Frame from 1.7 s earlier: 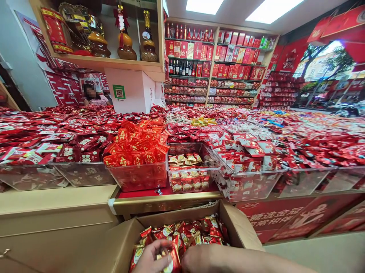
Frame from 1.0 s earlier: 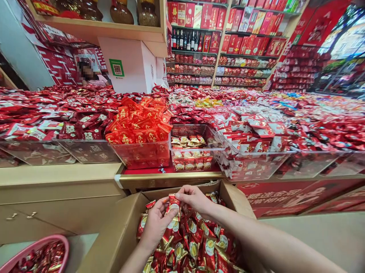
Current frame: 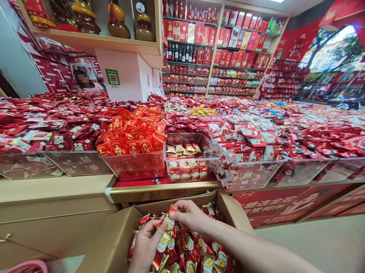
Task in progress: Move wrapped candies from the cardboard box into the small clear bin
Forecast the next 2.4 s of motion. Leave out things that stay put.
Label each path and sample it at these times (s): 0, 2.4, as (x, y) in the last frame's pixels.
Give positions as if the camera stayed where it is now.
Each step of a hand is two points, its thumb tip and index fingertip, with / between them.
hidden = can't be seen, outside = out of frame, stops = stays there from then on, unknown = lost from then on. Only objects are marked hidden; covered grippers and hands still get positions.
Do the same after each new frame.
small bunch of red and gold wrapped candies: (162, 240) (165, 231)
right hand: (169, 215)/(173, 219) (193, 150)/(192, 150)

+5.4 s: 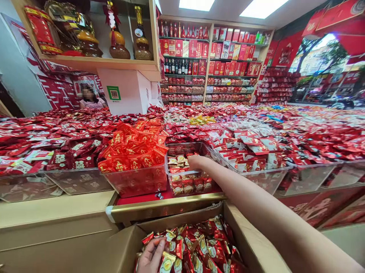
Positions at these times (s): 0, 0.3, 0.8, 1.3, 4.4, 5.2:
small bunch of red and gold wrapped candies: (167, 262) (165, 260) (164, 248) (164, 245) hidden hidden
right hand: (190, 170)/(191, 166) (166, 214)/(173, 210) (168, 255)/(172, 248) (166, 240)/(173, 239) (173, 145)/(175, 146) outside

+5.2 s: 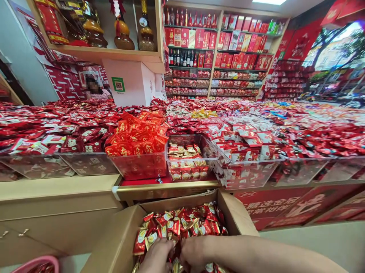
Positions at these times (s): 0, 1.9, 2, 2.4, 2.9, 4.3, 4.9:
handful of red and gold wrapped candies: hidden (166, 228) (167, 229) (170, 222) (165, 225) (162, 226) (155, 221)
right hand: outside/(192, 271) (169, 229)/(167, 230) (170, 230)/(167, 230) (170, 231)/(168, 217) (171, 220)/(172, 213) (177, 210)/(177, 214) (176, 210)/(175, 211)

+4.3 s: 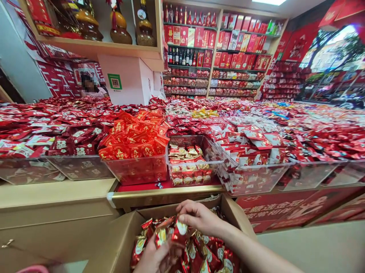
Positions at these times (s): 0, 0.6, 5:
handful of red and gold wrapped candies: (163, 238) (154, 233) hidden
left hand: (172, 233)/(169, 219) (169, 233)/(162, 213) unknown
right hand: (179, 221)/(179, 224) (177, 220)/(177, 221) (169, 142)/(177, 137)

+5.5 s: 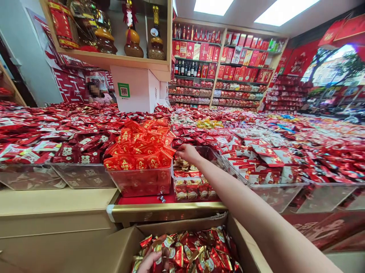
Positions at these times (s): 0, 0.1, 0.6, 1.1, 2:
handful of red and gold wrapped candies: hidden hidden (161, 255) (162, 269) (169, 270)
red and gold wrapped candy: hidden hidden hidden (164, 245) (170, 238)
right hand: (178, 152)/(178, 152) (180, 142)/(179, 143) (165, 272)/(162, 255) (169, 232)/(167, 243) (167, 255)/(168, 239)

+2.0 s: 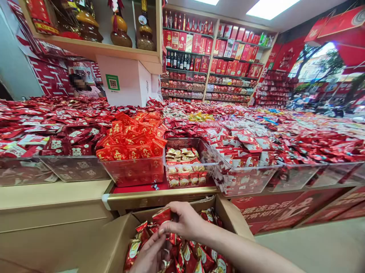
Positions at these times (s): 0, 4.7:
right hand: (159, 230)/(160, 218) (164, 238)/(164, 227)

